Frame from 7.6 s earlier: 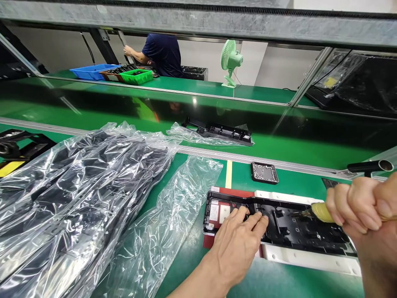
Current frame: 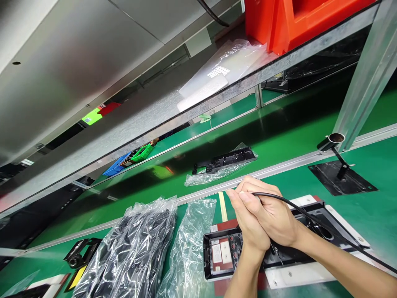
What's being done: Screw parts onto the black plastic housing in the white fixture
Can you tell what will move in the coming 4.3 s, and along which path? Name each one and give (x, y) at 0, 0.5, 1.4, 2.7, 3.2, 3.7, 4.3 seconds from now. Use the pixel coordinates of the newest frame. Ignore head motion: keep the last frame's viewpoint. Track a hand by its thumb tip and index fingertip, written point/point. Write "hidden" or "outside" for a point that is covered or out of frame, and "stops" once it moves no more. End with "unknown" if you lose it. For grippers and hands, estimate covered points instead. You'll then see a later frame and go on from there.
left hand: (230, 193)/(256, 201) (228, 189)/(255, 199) (227, 187)/(253, 199) (229, 185)/(256, 181) (235, 182)/(264, 194) (229, 187)/(258, 198) (226, 186)/(259, 197)
right hand: (240, 192)/(243, 209) (241, 192)/(245, 210) (241, 192)/(243, 209) (242, 188)/(225, 188) (244, 189)/(226, 188) (241, 192)/(236, 208) (239, 189)/(232, 204)

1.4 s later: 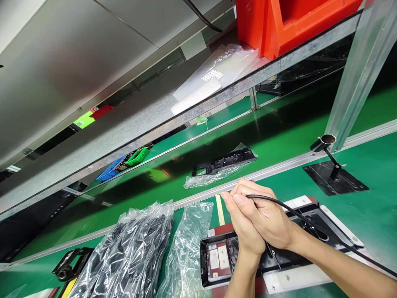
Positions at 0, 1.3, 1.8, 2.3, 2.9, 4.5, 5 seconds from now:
left hand: (223, 191)/(249, 201) (225, 188)/(252, 183) (230, 186)/(259, 197) (224, 190)/(254, 200) (222, 190)/(255, 199) unknown
right hand: (236, 195)/(239, 212) (237, 192)/(221, 191) (239, 192)/(222, 191) (236, 196)/(232, 212) (234, 192)/(228, 207) (235, 193)/(233, 209) (236, 193)/(237, 209)

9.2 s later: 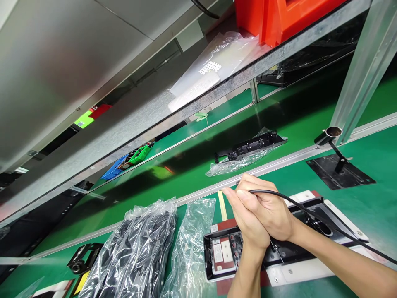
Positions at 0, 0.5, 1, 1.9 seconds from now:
right hand: (239, 192)/(246, 208) (239, 191)/(248, 209) (240, 191)/(248, 209) (240, 191)/(231, 203)

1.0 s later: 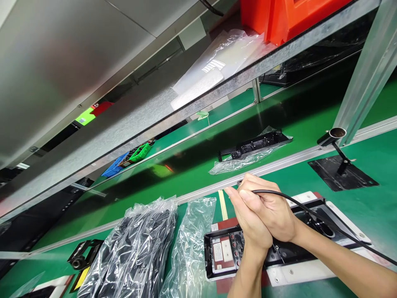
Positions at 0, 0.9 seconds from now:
right hand: (242, 191)/(250, 209) (243, 191)/(234, 203)

